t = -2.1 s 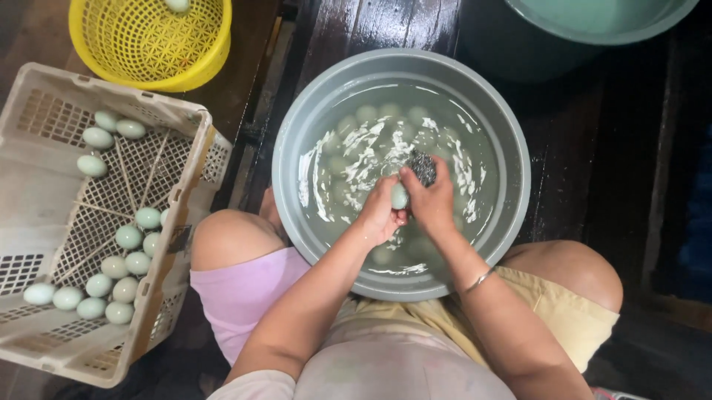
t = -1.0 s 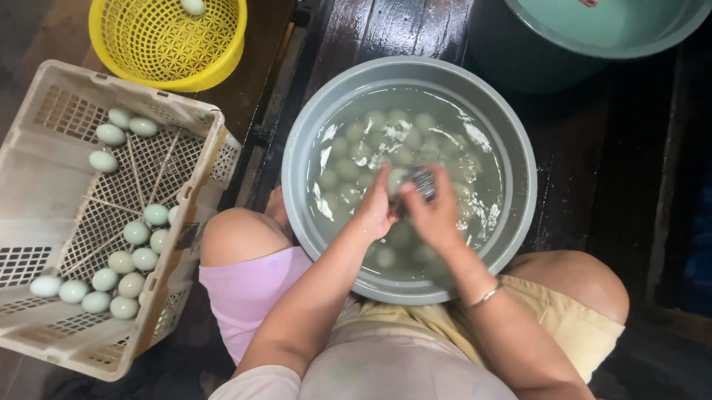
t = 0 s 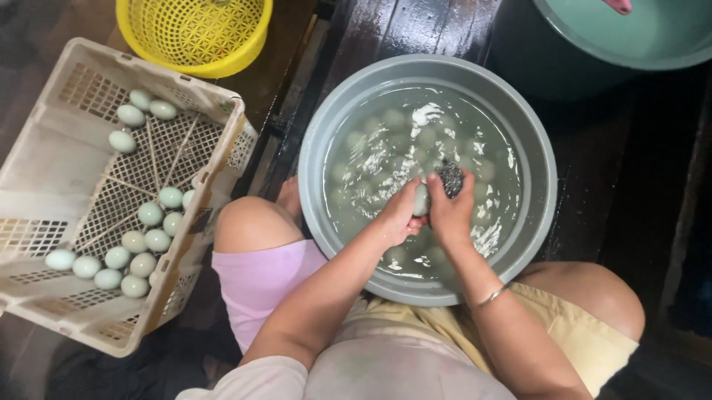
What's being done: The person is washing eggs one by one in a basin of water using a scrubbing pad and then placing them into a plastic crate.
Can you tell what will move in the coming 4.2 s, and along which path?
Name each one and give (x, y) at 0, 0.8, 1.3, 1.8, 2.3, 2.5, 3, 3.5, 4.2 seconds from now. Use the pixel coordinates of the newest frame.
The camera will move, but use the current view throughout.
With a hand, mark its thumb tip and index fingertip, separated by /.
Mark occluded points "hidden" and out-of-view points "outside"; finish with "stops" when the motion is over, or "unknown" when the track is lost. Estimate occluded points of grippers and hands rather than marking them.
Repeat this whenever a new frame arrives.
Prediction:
steel wool scrubbing pad: (449, 180) (439, 181) (449, 183) (448, 176) (432, 182) (448, 178) (453, 179) (433, 184) (429, 187)
pale blue-green egg: (421, 200) (415, 192) (412, 187) (423, 201) (421, 202) (420, 202) (422, 198) hidden hidden
left hand: (416, 174)/(429, 200) (418, 173)/(432, 193) (400, 167)/(419, 168) (401, 166)/(432, 175) (402, 166)/(426, 185) (399, 166)/(432, 182) (417, 180)/(433, 181) (418, 173)/(424, 185) (416, 178)/(426, 192)
right hand: (437, 174)/(453, 168) (431, 173)/(453, 164) (432, 191)/(456, 178) (407, 191)/(433, 168) (414, 183)/(441, 164) (431, 178)/(455, 164) (437, 184)/(459, 171) (416, 184)/(441, 168) (406, 193)/(436, 171)

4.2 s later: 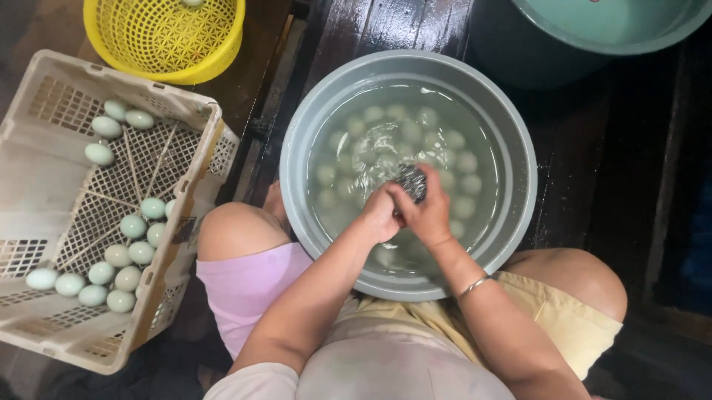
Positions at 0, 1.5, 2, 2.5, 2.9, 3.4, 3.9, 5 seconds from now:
steel wool scrubbing pad: (412, 182) (416, 179) (422, 185) (430, 171) (432, 174) (421, 175) stops
pale blue-green egg: hidden hidden (395, 184) (403, 199) (402, 198) (399, 199) (385, 191) (400, 202)
left hand: (399, 174)/(409, 187) (397, 168)/(411, 174) (391, 163)/(389, 175) (406, 172)/(411, 177) (400, 173)/(411, 181) (400, 170)/(411, 181) (369, 165)/(383, 170) (381, 165)/(407, 180)
right hand: (389, 190)/(417, 165) (410, 170)/(433, 160) (414, 193)/(433, 182) (416, 167)/(435, 162) (415, 170)/(432, 160) (401, 178)/(425, 161) (405, 185)/(423, 172) (404, 176)/(429, 165)

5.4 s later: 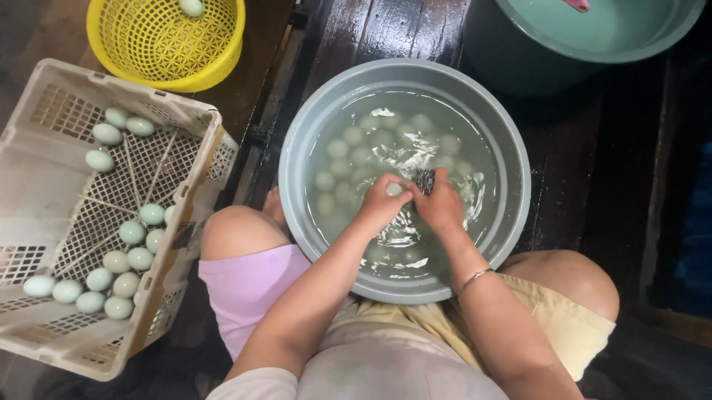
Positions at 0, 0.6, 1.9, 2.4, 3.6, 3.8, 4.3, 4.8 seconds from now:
steel wool scrubbing pad: (423, 181) (417, 188) (422, 202) (413, 206) (434, 173) (419, 186) (436, 162) (420, 176)
pale blue-green egg: (394, 190) (356, 134) (93, 236) (113, 239) stops
pale green egg: hidden hidden hidden hidden (392, 189) (398, 191) (413, 197) (410, 194)
left hand: (414, 196)/(402, 184) (372, 136)/(357, 118) (99, 231)/(82, 231) (244, 125)/(234, 108) (389, 170)/(396, 178) (400, 173)/(411, 179) (410, 173)/(417, 178) (399, 172)/(404, 186)
right hand: (410, 186)/(431, 177) (401, 194)/(423, 181) (411, 212)/(428, 200) (410, 220)/(421, 201) (418, 172)/(435, 169) (402, 187)/(424, 171) (423, 159)/(439, 154) (400, 177)/(429, 158)

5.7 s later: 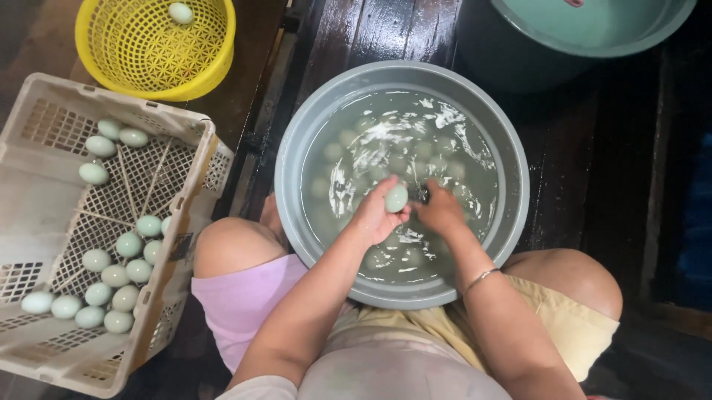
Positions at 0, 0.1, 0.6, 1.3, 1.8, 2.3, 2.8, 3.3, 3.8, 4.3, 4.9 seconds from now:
steel wool scrubbing pad: (423, 193) (423, 181) (405, 193) (409, 192) (417, 183) (424, 185) (418, 186) (417, 184) (425, 181) (417, 184) (425, 173)
right hand: (414, 206)/(425, 187) (409, 184)/(430, 171) (416, 173)/(432, 166) (392, 192)/(418, 173) (402, 182)/(427, 167) (410, 194)/(430, 182) (403, 185)/(424, 173) (402, 185)/(425, 169) (408, 179)/(431, 166) (397, 189)/(425, 170) (409, 178)/(433, 157)

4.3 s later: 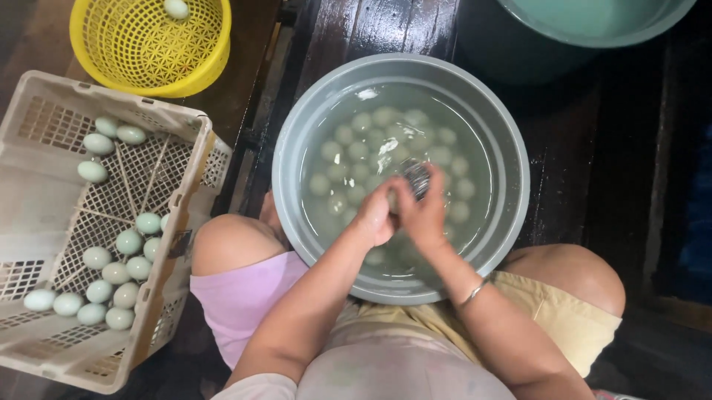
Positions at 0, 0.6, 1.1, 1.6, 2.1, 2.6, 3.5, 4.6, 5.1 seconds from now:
steel wool scrubbing pad: (416, 179) (425, 167) (401, 193) (425, 168) (421, 179) (415, 181) (428, 166) (423, 178) (418, 181)
right hand: (396, 184)/(425, 164) (409, 173)/(433, 151) (386, 195)/(403, 173) (408, 166)/(427, 157) (407, 176)/(427, 166) (396, 180)/(422, 165) (408, 170)/(432, 155) (413, 169)/(433, 158) (412, 198)/(428, 175)

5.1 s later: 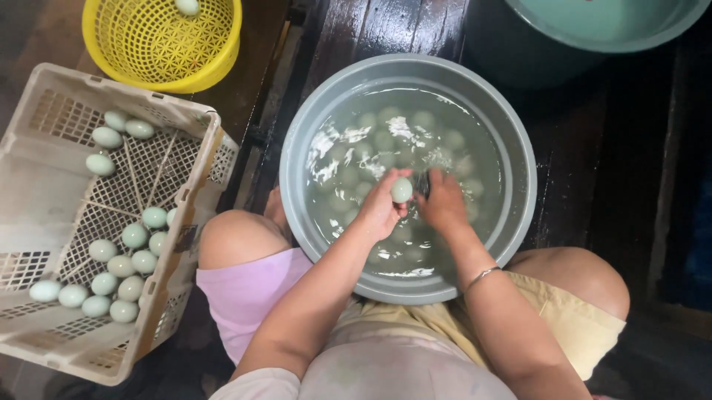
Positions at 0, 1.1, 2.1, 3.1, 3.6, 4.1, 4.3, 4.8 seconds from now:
steel wool scrubbing pad: (422, 182) (411, 187) (418, 181) (422, 174) (427, 173) (422, 175) (438, 166) (441, 169)
left hand: (393, 169)/(409, 172) (400, 175)/(407, 178) (399, 175)/(409, 170) (400, 166)/(411, 181) (402, 171)/(408, 188) (400, 172)/(410, 187) (405, 174)/(415, 188) (392, 159)/(401, 170)
right hand: (416, 199)/(431, 177) (391, 190)/(418, 167) (404, 180)/(424, 161) (404, 173)/(424, 160) (406, 173)/(429, 159) (402, 174)/(430, 160) (419, 167)/(446, 155) (425, 167)/(443, 160)

